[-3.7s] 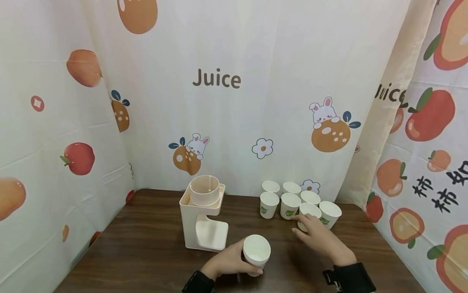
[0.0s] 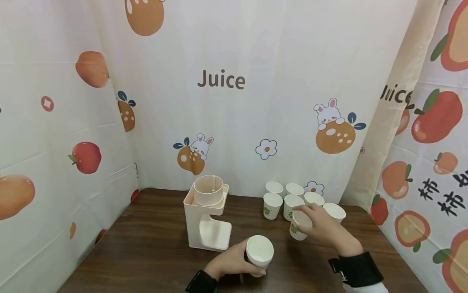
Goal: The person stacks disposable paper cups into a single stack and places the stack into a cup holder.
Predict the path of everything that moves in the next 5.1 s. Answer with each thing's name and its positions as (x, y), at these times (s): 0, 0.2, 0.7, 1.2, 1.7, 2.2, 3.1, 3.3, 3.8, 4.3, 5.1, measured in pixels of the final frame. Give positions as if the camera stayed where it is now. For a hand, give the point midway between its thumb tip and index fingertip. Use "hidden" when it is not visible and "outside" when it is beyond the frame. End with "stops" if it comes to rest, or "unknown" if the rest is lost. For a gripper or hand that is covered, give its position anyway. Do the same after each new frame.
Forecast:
white paper cup with green logo: (300, 226) (298, 225) (289, 225) (279, 228) (265, 237) (259, 247) (258, 252) stops
right hand: (295, 220) (292, 218) (284, 219) (274, 224) (258, 237) (252, 245) (250, 253) (252, 248) (260, 234) (267, 214) (267, 201)

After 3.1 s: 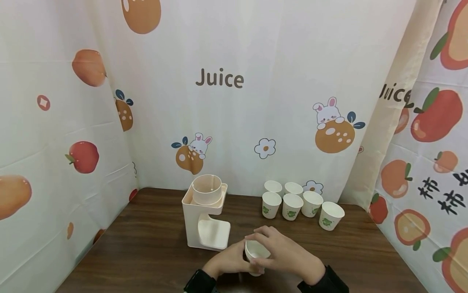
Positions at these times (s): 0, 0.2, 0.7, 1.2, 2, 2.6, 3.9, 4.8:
right hand: (249, 252) (250, 247) (259, 233) (266, 214) (266, 200) (262, 198) (263, 202) (262, 205)

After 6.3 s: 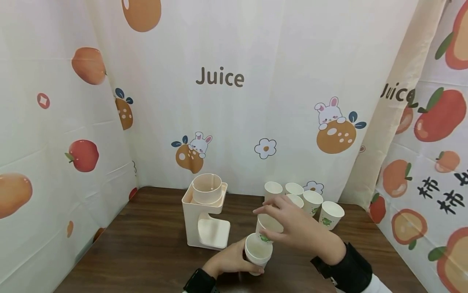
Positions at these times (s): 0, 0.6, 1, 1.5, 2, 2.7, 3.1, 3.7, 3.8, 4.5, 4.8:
white paper cup with green logo: (268, 228) (261, 241) (258, 246) (256, 250) (256, 251) (258, 250) stops
right hand: (258, 225) (251, 239) (248, 245) (246, 252) (247, 254) (251, 245) (262, 237) (276, 218) (278, 217) (288, 203) (288, 201)

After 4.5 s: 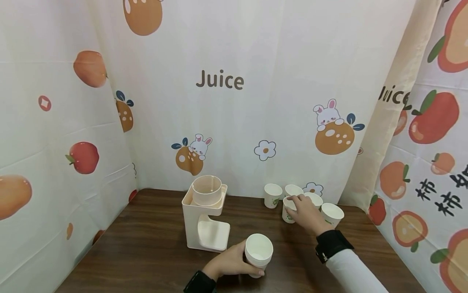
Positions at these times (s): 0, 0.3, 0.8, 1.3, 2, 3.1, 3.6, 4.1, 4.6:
white paper cup with green logo: (290, 210) (289, 210) (289, 210) (289, 213) (290, 216) (290, 222) (288, 223) (284, 224) (276, 231)
right hand: (288, 205) (288, 202) (288, 201) (286, 203) (284, 210) (283, 218) (281, 218) (279, 218) (271, 226)

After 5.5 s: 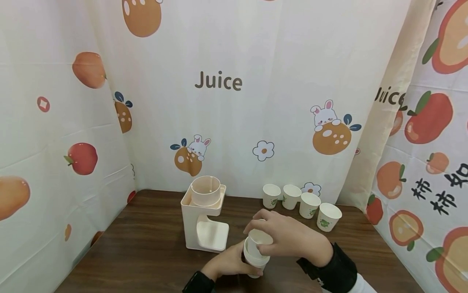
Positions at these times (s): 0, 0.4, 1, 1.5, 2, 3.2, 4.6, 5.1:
white paper cup with green logo: (259, 243) (257, 248) (255, 252) (255, 253) (258, 249) stops
right hand: (254, 243) (252, 250) (249, 256) (249, 257) (257, 252) (301, 229) (325, 212) (324, 211)

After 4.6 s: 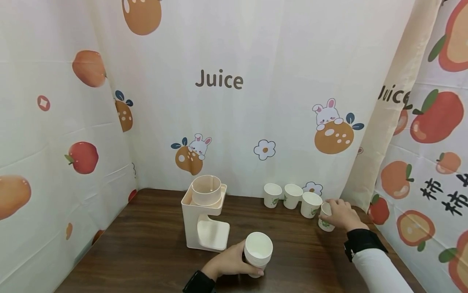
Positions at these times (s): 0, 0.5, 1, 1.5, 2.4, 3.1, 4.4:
white paper cup with green logo: (327, 218) (327, 218) (327, 220) (326, 219) (319, 216) (305, 217) (272, 230)
right hand: (326, 211) (325, 211) (325, 211) (323, 212) (315, 209) (298, 211) (264, 225)

